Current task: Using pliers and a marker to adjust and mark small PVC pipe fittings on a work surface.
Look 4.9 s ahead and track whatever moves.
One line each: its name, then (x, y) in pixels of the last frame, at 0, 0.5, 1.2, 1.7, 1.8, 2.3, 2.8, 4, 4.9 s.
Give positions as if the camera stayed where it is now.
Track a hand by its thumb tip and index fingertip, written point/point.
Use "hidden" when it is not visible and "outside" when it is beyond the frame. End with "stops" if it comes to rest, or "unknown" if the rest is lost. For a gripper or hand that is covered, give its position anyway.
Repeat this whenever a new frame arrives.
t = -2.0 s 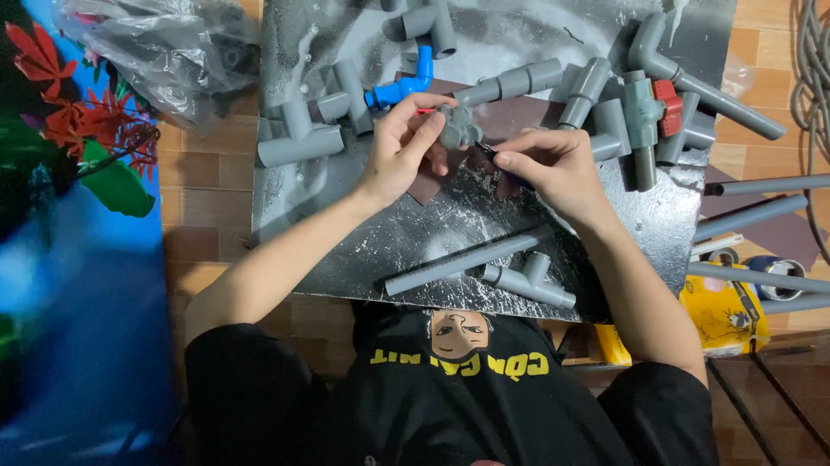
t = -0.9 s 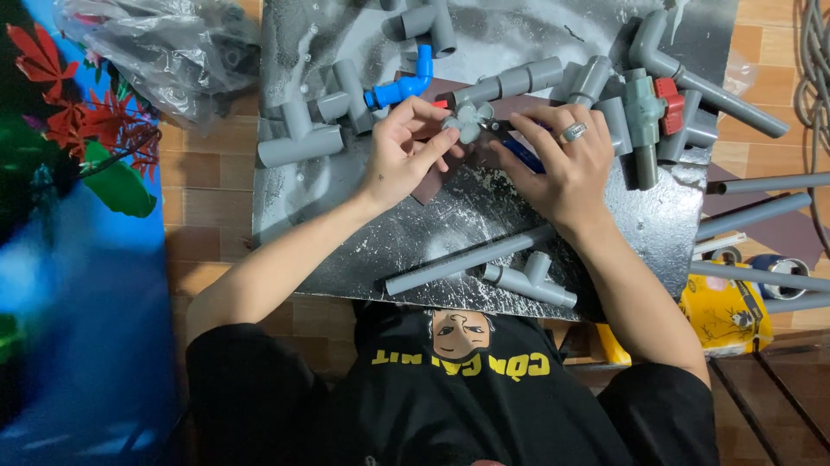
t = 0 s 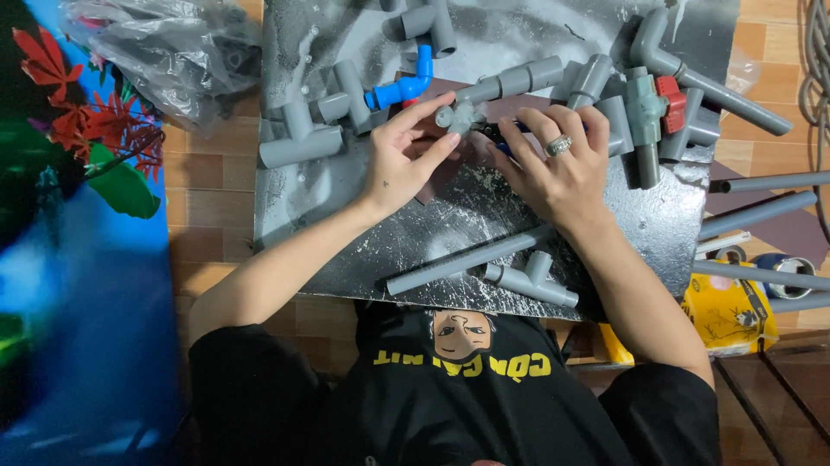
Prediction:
blue-handled cutting pliers: (501, 137) (501, 137) (500, 140) (503, 143) (501, 145) (496, 150) (502, 156) (495, 152) (504, 156)
left hand: (455, 137)/(452, 98) (450, 132)/(442, 110) (452, 131)/(444, 108) (454, 132)/(448, 113) (456, 134)/(449, 112) (455, 137)/(447, 118) (452, 138)/(446, 115) (446, 142)/(441, 93) (448, 136)/(439, 114)
right hand: (491, 135)/(503, 114) (490, 133)/(504, 118) (484, 138)/(498, 120) (485, 141)/(496, 121) (484, 144)/(494, 125) (491, 146)/(500, 132) (489, 150)/(501, 136) (487, 161)/(487, 149) (485, 151)/(505, 140)

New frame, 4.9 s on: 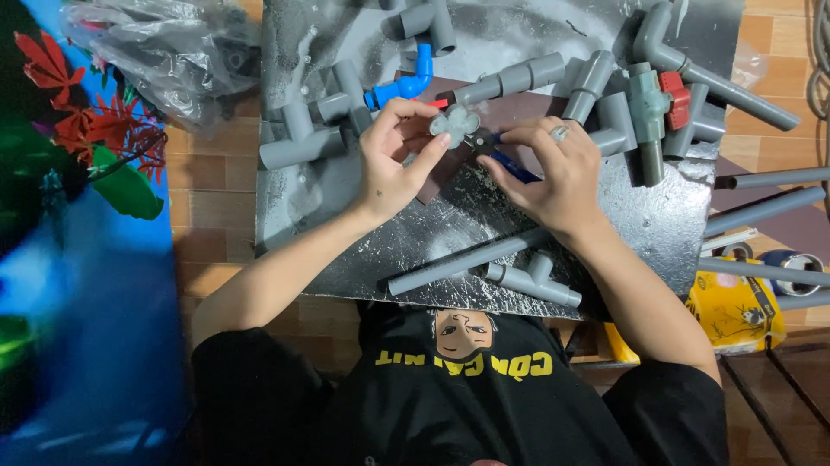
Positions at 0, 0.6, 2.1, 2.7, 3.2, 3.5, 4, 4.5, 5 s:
small gray lobed PVC piece: (455, 124) (460, 124) (467, 135) stops
left hand: (447, 136)/(439, 113) (453, 138)/(441, 117) (459, 149)/(453, 128) (462, 151)/(454, 135) (460, 150)/(454, 133) (454, 151)/(454, 143) (456, 148)/(452, 137) (455, 144)/(444, 124) (458, 149)/(450, 122)
right hand: (485, 151)/(505, 139) (489, 146)/(510, 140) (494, 148)/(517, 119) (489, 156)/(506, 121) (488, 153)/(511, 111) (484, 156)/(508, 116) (490, 152)/(513, 125) (486, 146)/(507, 131) (493, 146)/(509, 137)

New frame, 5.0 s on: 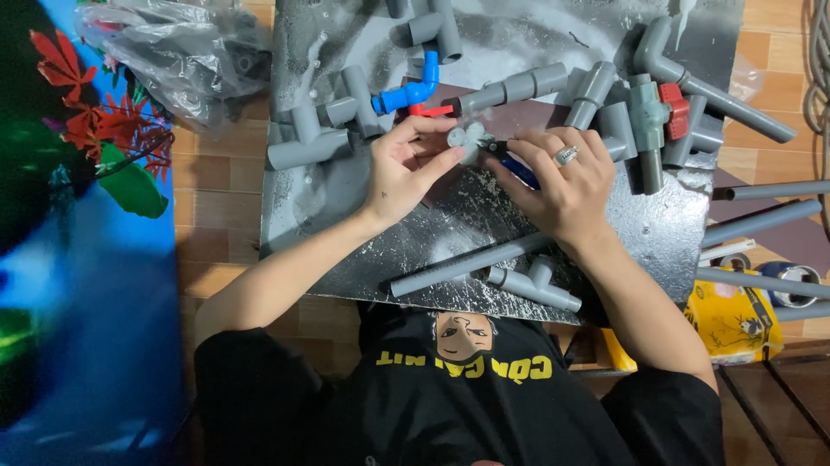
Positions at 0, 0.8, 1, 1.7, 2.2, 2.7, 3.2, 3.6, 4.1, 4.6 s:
right hand: (496, 149)/(513, 141) (488, 165)/(514, 137) (491, 168)/(513, 139) (484, 164)/(509, 143) (488, 151)/(506, 139) (494, 158)/(504, 145) (487, 155)/(506, 138) (494, 161)/(501, 153) (488, 166)/(507, 137) (493, 159)/(508, 133)

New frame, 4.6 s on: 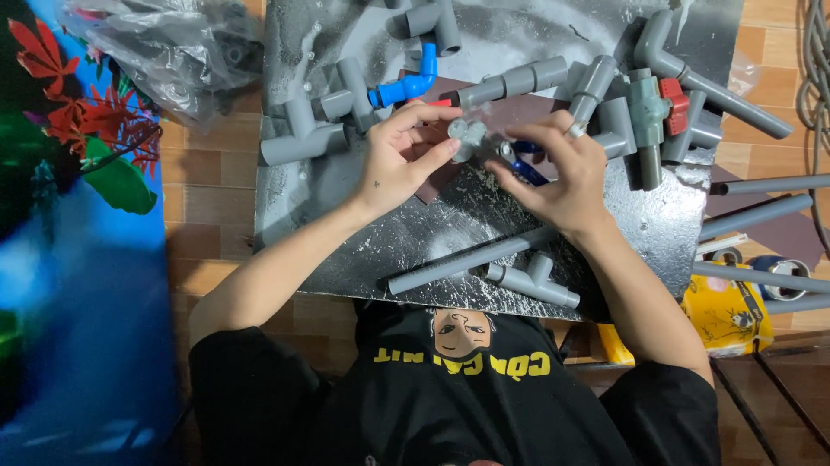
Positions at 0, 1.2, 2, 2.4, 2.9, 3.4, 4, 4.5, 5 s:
small gray lobed PVC piece: (467, 138) (476, 151) (467, 134) (473, 142) (473, 144) (474, 138) (477, 150) (482, 149) (466, 141)
left hand: (456, 139)/(460, 110) (467, 154)/(471, 127) (462, 145)/(459, 123) (468, 155)/(466, 129) (469, 153)/(466, 131) (466, 150)/(464, 126) (472, 158)/(469, 142) (474, 159)/(471, 142) (452, 141)/(459, 140)
right hand: (493, 155)/(509, 128) (499, 153)/(495, 145) (496, 148)/(513, 102) (504, 149)/(517, 100) (504, 151)/(511, 100) (508, 145)/(514, 104) (507, 155)/(508, 117) (504, 169)/(501, 137) (501, 164)/(497, 137)

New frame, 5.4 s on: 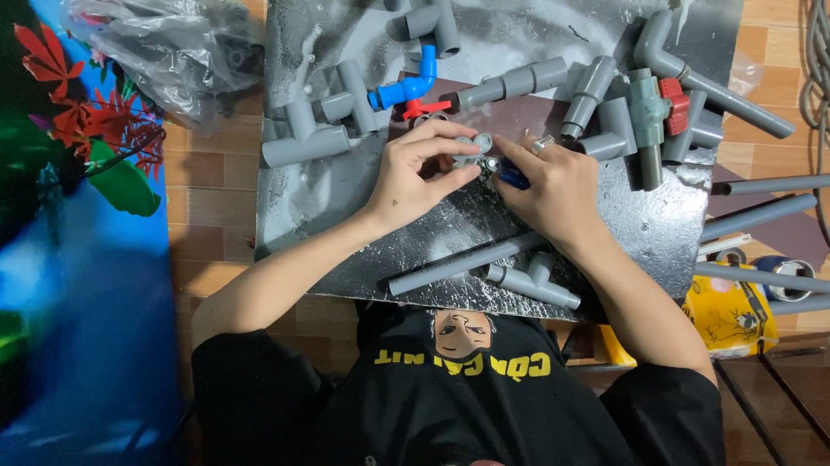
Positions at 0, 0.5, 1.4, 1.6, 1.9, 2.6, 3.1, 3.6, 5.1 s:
small gray lobed PVC piece: (475, 149) (475, 148) (474, 150) (468, 144) (465, 143) (478, 153) (482, 155) (474, 157) (457, 122)
left hand: (477, 167)/(481, 149) (476, 159)/(478, 156) (469, 151)/(470, 155) (463, 145)/(465, 147) (461, 139)/(462, 144) (477, 160)/(477, 168) (480, 165)/(480, 170) (473, 148)/(478, 157) (449, 135)/(445, 103)
right hand: (504, 170)/(500, 143) (494, 170)/(494, 144) (495, 156)/(502, 127) (497, 159)/(504, 128) (480, 174)/(496, 145) (484, 162)/(478, 163) (485, 165)/(487, 170) (545, 123)/(562, 136) (493, 183)/(498, 157)

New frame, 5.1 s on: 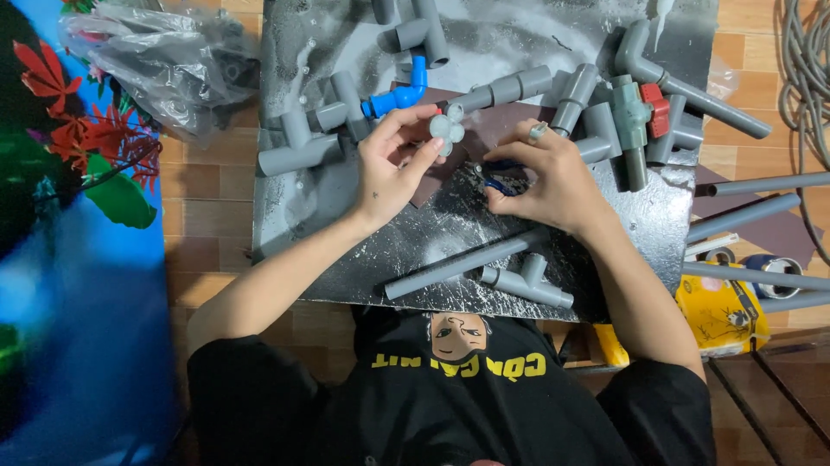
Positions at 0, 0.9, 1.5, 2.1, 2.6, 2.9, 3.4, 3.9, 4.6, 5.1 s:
small gray lobed PVC piece: (447, 128) (459, 153) (457, 155) (462, 161) (461, 158) (461, 156) (464, 157) (468, 160) (463, 151) (468, 165)
blue-handled cutting pliers: (502, 176) (505, 165) (495, 160) (490, 164) (496, 166) (502, 171) (500, 172) (495, 162) (512, 154) (490, 155)
left hand: (440, 141)/(436, 110) (462, 167)/(455, 136) (459, 165)/(454, 140) (462, 170)/(458, 144) (463, 170)/(458, 142) (461, 166)/(454, 137) (461, 168)/(457, 140) (465, 171)/(463, 147) (458, 161)/(456, 136) (475, 184)/(468, 158)
right hand: (484, 186)/(488, 161) (495, 157)/(496, 141) (490, 158)/(492, 143) (490, 167)/(494, 155) (491, 165)/(498, 152) (483, 161)/(491, 147) (481, 160)/(488, 149) (483, 164)/(492, 155) (493, 165)/(481, 142) (479, 164)/(472, 142)

